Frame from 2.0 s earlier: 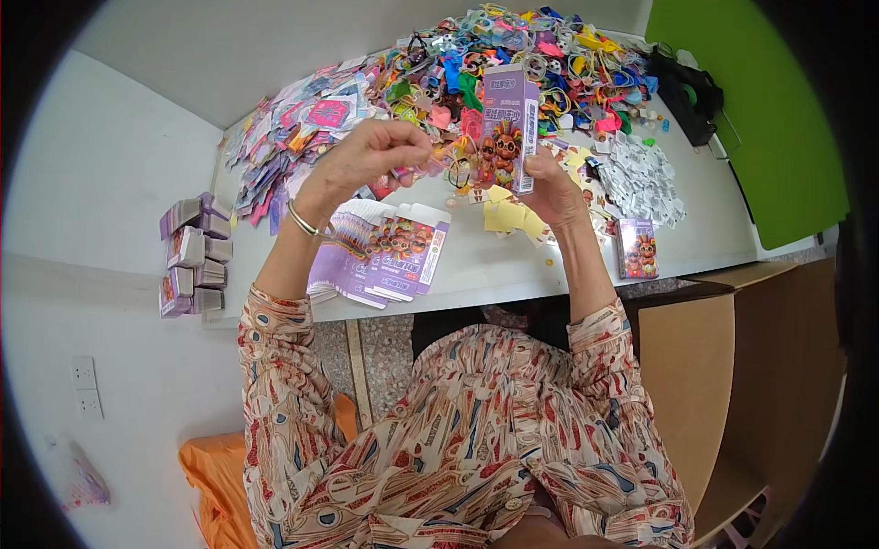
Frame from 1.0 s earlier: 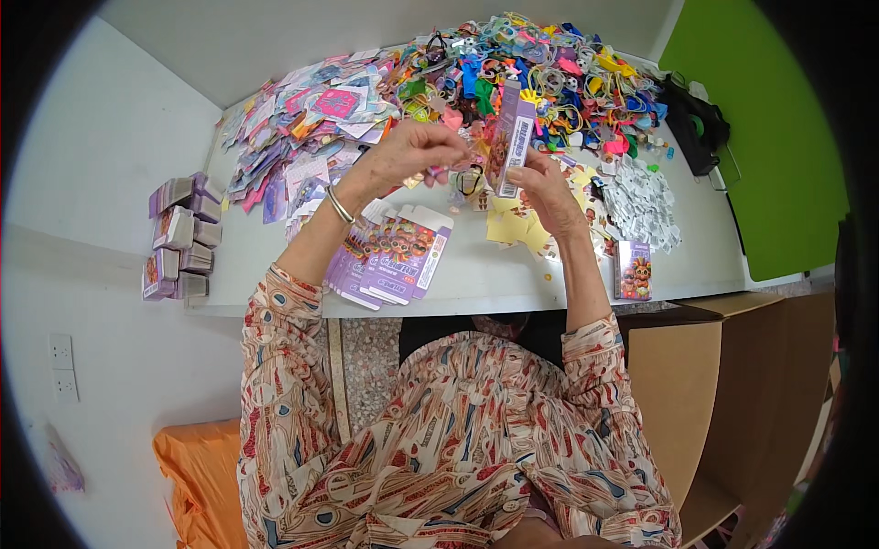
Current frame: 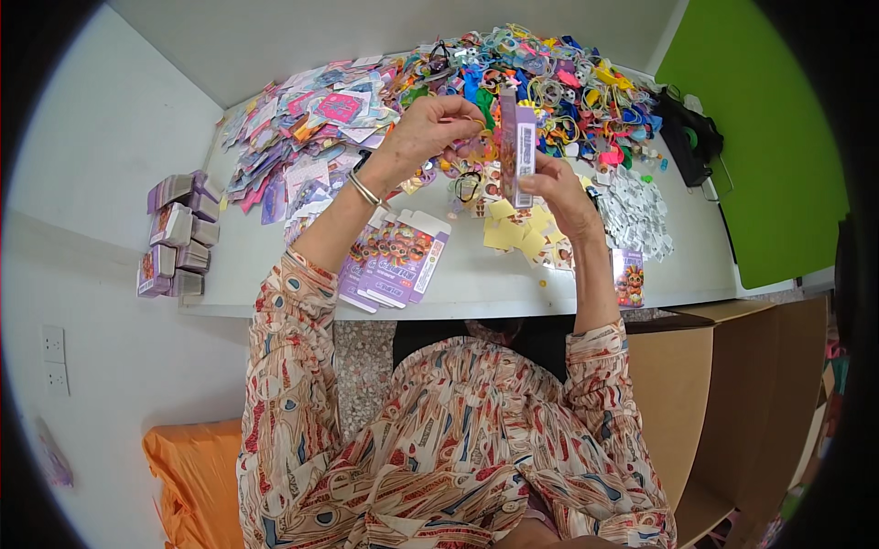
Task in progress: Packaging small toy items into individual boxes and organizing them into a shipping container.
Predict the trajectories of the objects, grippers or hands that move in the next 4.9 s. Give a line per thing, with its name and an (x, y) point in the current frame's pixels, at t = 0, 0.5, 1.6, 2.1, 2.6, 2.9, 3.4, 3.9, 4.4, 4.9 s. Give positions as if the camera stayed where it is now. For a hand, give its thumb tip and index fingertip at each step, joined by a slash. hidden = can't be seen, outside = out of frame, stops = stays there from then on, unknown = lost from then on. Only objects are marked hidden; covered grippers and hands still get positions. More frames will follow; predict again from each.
purple toy box: (518, 148) (538, 134) (541, 140) (542, 138) (546, 145) (542, 152) (522, 192) (526, 211) (523, 214) (518, 218)
pink plastic toy: hidden hidden (507, 146) (507, 146) (507, 146) (510, 152) (509, 119) (542, 163) (529, 190) (518, 191)
yellow rubber toy: (483, 140) (495, 137) (493, 149) (497, 146) (456, 167) (456, 167) (456, 167) hidden hidden hidden
left hand: (480, 123)/(482, 125) (501, 155)/(494, 128) (478, 141)/(479, 151) (495, 159)/(495, 166) (469, 129)/(466, 124) (510, 152)/(513, 157) (483, 104)/(486, 112) (515, 145)/(516, 152) (511, 182)/(505, 183) (508, 183)/(498, 193)
right hand: (520, 175)/(505, 157) (552, 159)/(524, 145) (563, 159)/(527, 145) (562, 153)/(530, 145) (575, 158)/(526, 146) (567, 173)/(526, 156) (519, 228)/(551, 184) (518, 246)/(555, 195) (514, 251)/(553, 200) (514, 256)/(550, 202)

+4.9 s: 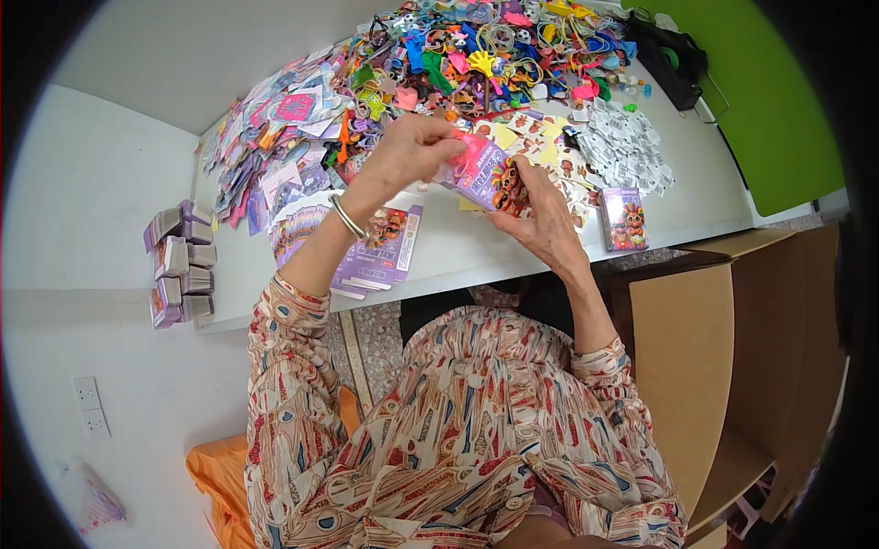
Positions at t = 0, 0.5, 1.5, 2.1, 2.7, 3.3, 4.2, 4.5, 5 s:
purple toy box: (489, 176) (494, 175) (499, 174) (494, 177) (491, 177) (509, 176) (510, 200) (504, 206) (500, 220)
left hand: (467, 142)/(461, 155) (466, 152)/(456, 151) (458, 163)/(439, 158) (470, 166)/(466, 154) (481, 150)/(481, 141) (446, 102)/(451, 107) (493, 199)/(492, 171) (493, 208)/(490, 177) (481, 192)/(486, 191)
right hand: (494, 217)/(521, 153) (498, 211)/(522, 151) (505, 204)/(526, 151) (496, 206)/(522, 151) (482, 210)/(517, 163) (497, 206)/(533, 166) (487, 227)/(533, 155) (487, 236)/(518, 166) (490, 248)/(518, 173)

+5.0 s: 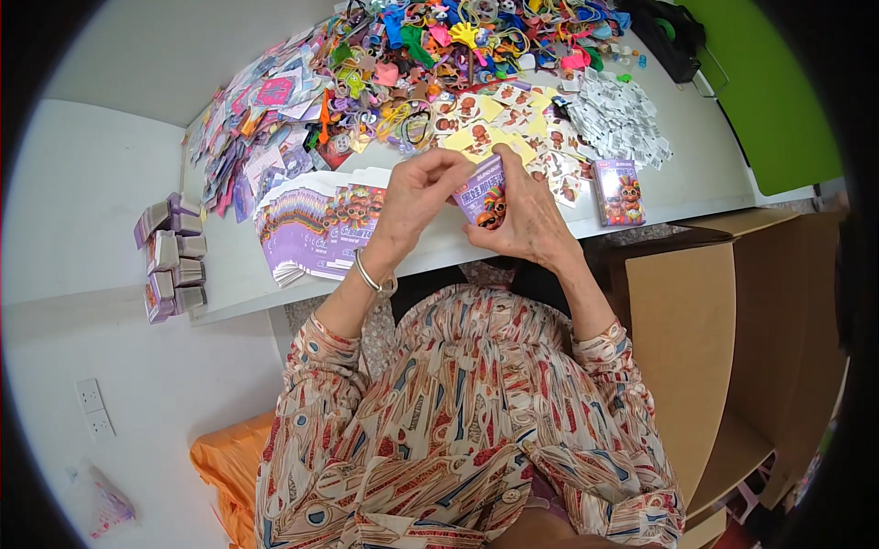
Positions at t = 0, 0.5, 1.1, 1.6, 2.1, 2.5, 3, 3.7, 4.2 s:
purple toy box: (483, 195) (481, 208) (484, 213) (497, 204) (608, 178) (617, 175) (613, 188) stops
purple toy box: (360, 217) (360, 217) (360, 217) (360, 217) (360, 217) (360, 217) (363, 201) (391, 206) (448, 203)
left hand: (463, 167)/(469, 165) (465, 184)/(468, 171) (466, 208)/(475, 182) (478, 207)/(478, 192) (491, 213)/(487, 178) (356, 227)/(331, 205) (374, 235)/(349, 202) (383, 236)/(376, 218) (415, 213)/(400, 178)
right hand: (475, 225)/(502, 145) (474, 242)/(498, 155) (473, 241)/(489, 163) (489, 235)/(507, 166) (590, 189)/(641, 149) (590, 185)/(647, 147) (414, 241)/(431, 209) (378, 213)/(389, 190) (424, 230)/(456, 193)

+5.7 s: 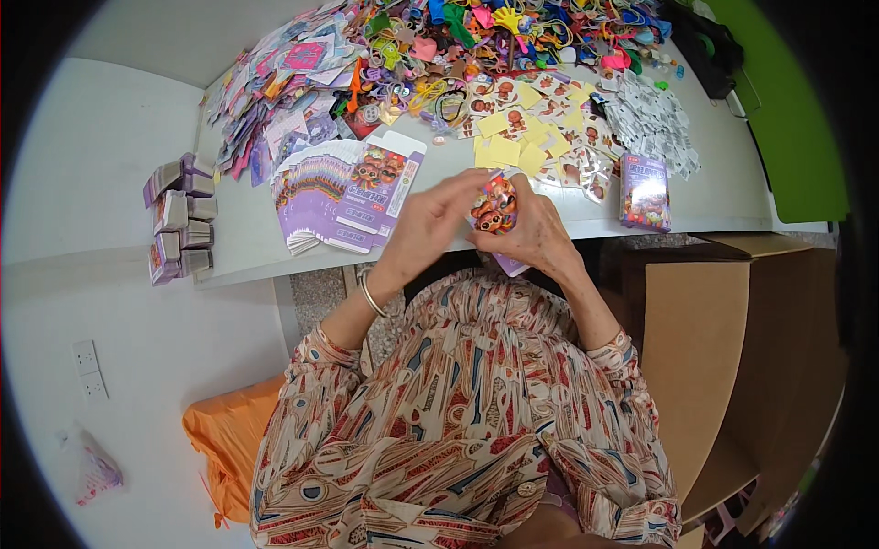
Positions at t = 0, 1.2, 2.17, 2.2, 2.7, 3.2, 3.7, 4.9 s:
purple toy box: (497, 213) (499, 222) (506, 192) (506, 190) (518, 201) (537, 208) (517, 205) (507, 192)
purple card packet: hidden hidden hidden hidden hidden (320, 117) (306, 128) (299, 124)
left hand: (478, 204)/(484, 174) (472, 211)/(479, 184) (427, 119)/(428, 103) (425, 118)/(426, 103) (458, 120)/(454, 103) (425, 100)/(415, 83) (319, 127)/(313, 118) (295, 105)/(295, 100)
right hand: (476, 235)/(507, 195) (477, 242)/(511, 202) (502, 220)/(530, 170) (502, 221)/(529, 171) (517, 237)/(544, 181) (528, 240)/(554, 191) (512, 241)/(543, 183) (506, 231)/(533, 177)

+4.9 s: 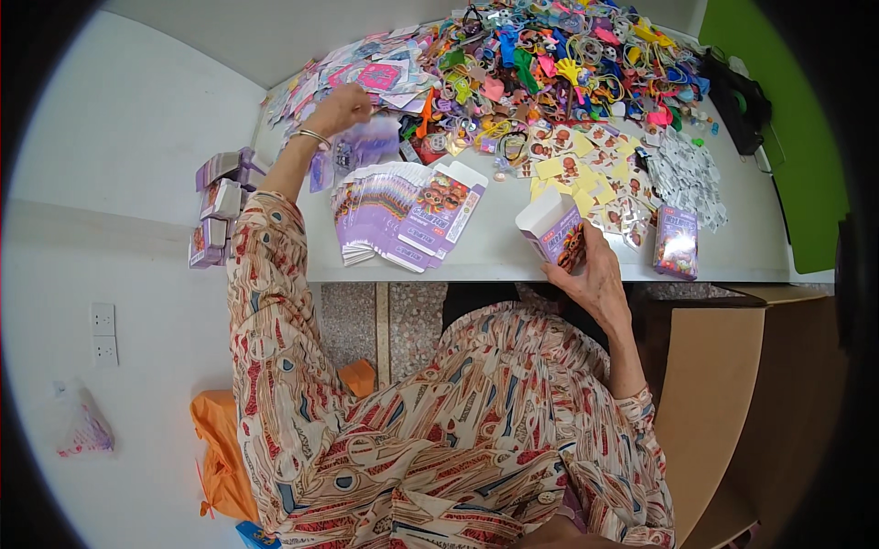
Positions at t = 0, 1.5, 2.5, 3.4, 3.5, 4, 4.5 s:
purple toy box: (556, 231) (569, 229) (588, 236) stops
purple card packet: (368, 140) (546, 181) (584, 220) hidden hidden hidden hidden
cartoon sticker: hidden hidden hidden (575, 177) (589, 204) hidden hidden
left hand: (363, 121)/(363, 117) (494, 176)/(496, 169) (502, 177)/(504, 170) (573, 170)/(572, 164) (583, 197)/(582, 188) (646, 155)/(638, 147) (633, 133)/(629, 131)
right hand: (552, 266)/(580, 220) (560, 255)/(601, 214) (583, 263)/(621, 230) (593, 261)/(627, 235) (591, 263)/(625, 234) (587, 270)/(630, 237) (587, 271)/(632, 237)

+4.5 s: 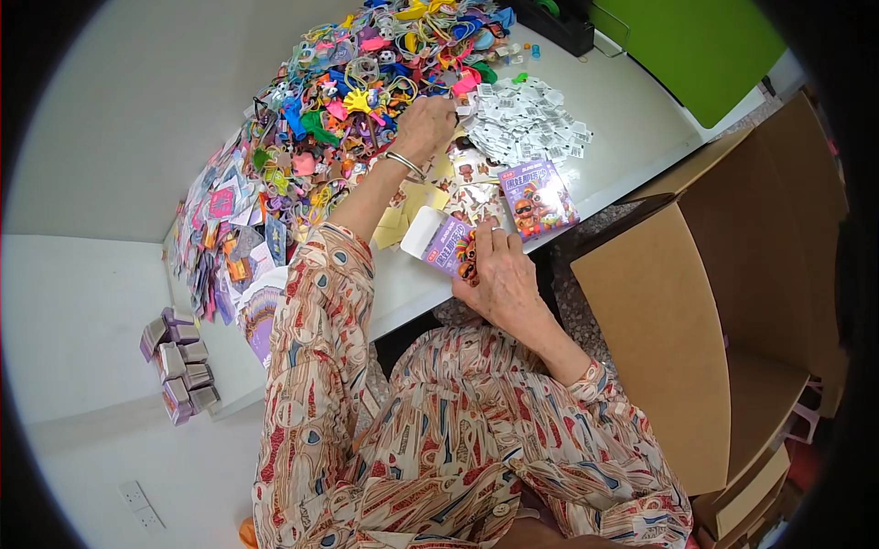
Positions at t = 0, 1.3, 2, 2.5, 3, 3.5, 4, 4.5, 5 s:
small white sachet: hidden hidden hidden hidden (477, 147) (414, 172) hidden hidden hidden
small black toy: hidden hidden hidden hidden hidden (475, 157) (475, 157) (478, 154) (428, 135)
left hand: (450, 115)/(449, 115) (457, 141)/(451, 138) (454, 138)/(450, 136) (460, 146)/(457, 146) (472, 152)/(469, 150) (403, 167)/(403, 160) (430, 222)/(432, 213) (478, 162)/(462, 150) (418, 145)/(408, 144)

